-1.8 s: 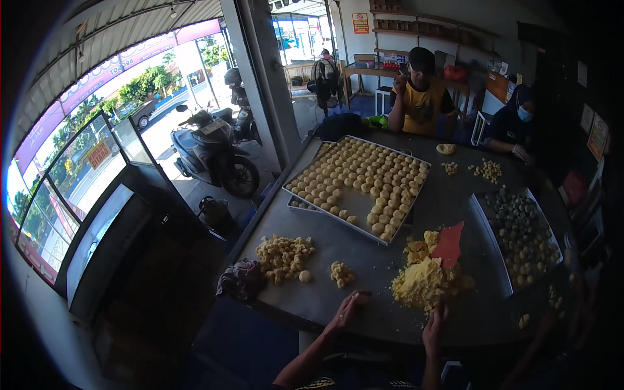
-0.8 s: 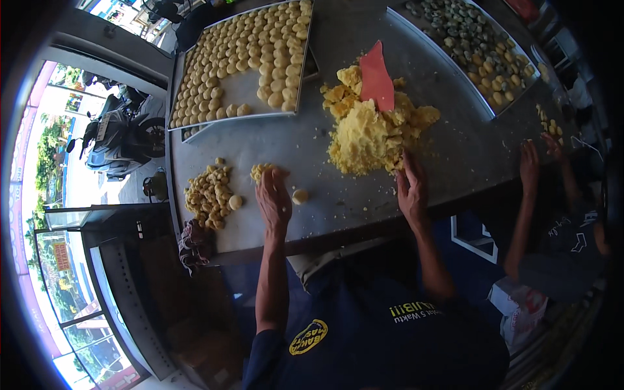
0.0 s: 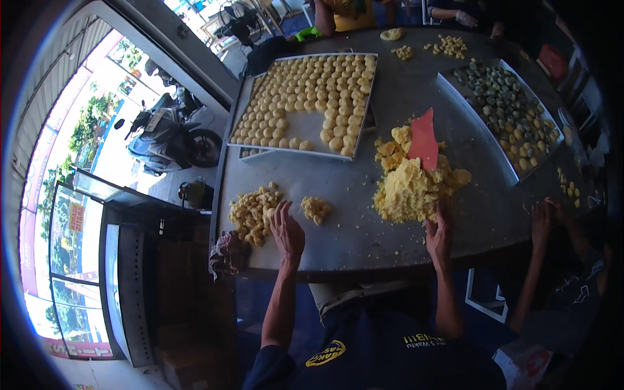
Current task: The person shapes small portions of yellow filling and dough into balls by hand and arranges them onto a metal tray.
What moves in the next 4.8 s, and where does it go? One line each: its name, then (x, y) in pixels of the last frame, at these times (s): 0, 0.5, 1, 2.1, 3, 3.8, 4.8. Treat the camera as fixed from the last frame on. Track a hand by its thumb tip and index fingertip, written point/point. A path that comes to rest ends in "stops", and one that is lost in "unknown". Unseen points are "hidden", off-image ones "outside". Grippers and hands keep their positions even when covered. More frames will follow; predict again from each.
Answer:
left hand: (292, 219)/(289, 202) (292, 207)/(291, 202) (345, 234)/(342, 224) (350, 236)/(343, 225) (369, 217)/(377, 216) (370, 239)/(367, 229) (324, 225)/(335, 222)
right hand: (425, 223)/(439, 200) (428, 220)/(434, 202) (437, 229)/(440, 212) (446, 222)/(446, 203) (384, 225)/(382, 215) (361, 236)/(361, 212) (429, 220)/(433, 204)

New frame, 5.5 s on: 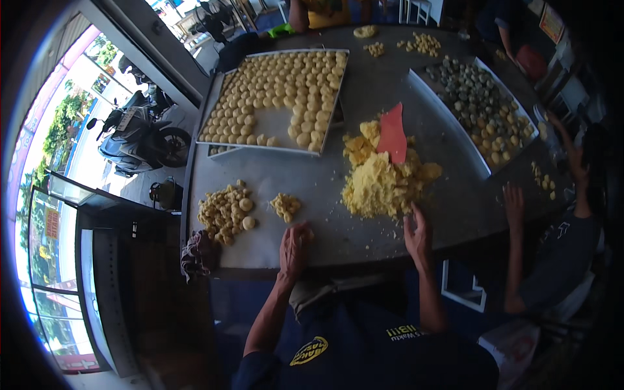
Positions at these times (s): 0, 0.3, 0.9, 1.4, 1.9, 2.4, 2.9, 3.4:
left hand: (308, 235)/(306, 226) (300, 203)/(298, 203) (268, 225)/(264, 212) (276, 207)/(275, 198) (277, 194)/(279, 195) (292, 209)/(291, 203) (323, 234)/(320, 230) (331, 208)/(319, 189)
right hand: (405, 218)/(412, 203) (413, 217)/(419, 203) (391, 214)/(412, 190) (401, 206)/(403, 193) (404, 212)/(409, 196) (414, 214)/(418, 200) (415, 210)/(412, 201) (415, 212)/(414, 203)

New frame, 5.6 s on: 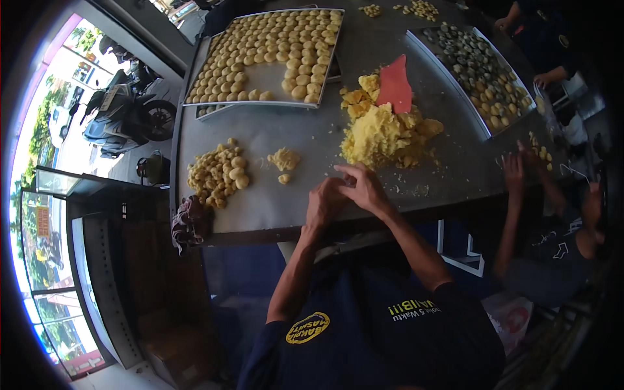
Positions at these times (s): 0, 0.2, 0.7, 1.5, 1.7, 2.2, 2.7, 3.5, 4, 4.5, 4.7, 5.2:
small piece of dough: (284, 178) (284, 178) (284, 178) (284, 178) (284, 178) hidden hidden hidden (321, 184) (341, 180) (346, 183) hidden
left hand: (347, 190)/(342, 183) (319, 172)/(330, 180) (328, 183)/(327, 179) (320, 152)/(319, 150) (317, 189)/(315, 177) (293, 182)/(290, 174) (313, 180)/(309, 173) (337, 160)/(328, 149) (322, 187)/(316, 178) (334, 174)/(337, 171) (344, 176)/(346, 172) (343, 182)/(338, 179)
right hand: (341, 188)/(338, 166) (387, 170)/(385, 159) (406, 170)/(410, 155) (401, 167)/(410, 146) (403, 169)/(412, 149) (398, 164)/(405, 148) (430, 157)/(429, 150) (408, 165)/(405, 153) (414, 183)/(410, 166) (373, 186)/(369, 172) (359, 183)/(355, 170) (343, 186)/(339, 181)

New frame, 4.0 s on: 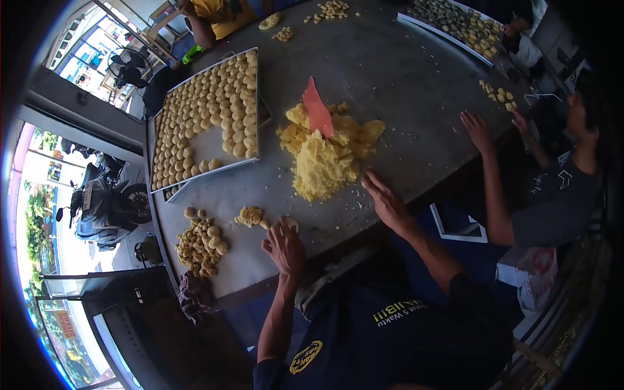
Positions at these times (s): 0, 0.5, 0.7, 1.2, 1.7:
small piece of dough: (291, 225) (305, 216) (310, 216) hidden hidden
left hand: (292, 227)/(284, 221) (296, 213)/(300, 208) (305, 212)/(308, 206) (309, 216)/(304, 214) (315, 220)/(307, 213)
right hand: (376, 189)/(366, 176) (335, 211)/(326, 200) (321, 214)/(312, 203) (306, 223)/(301, 219) (306, 218)/(303, 204)

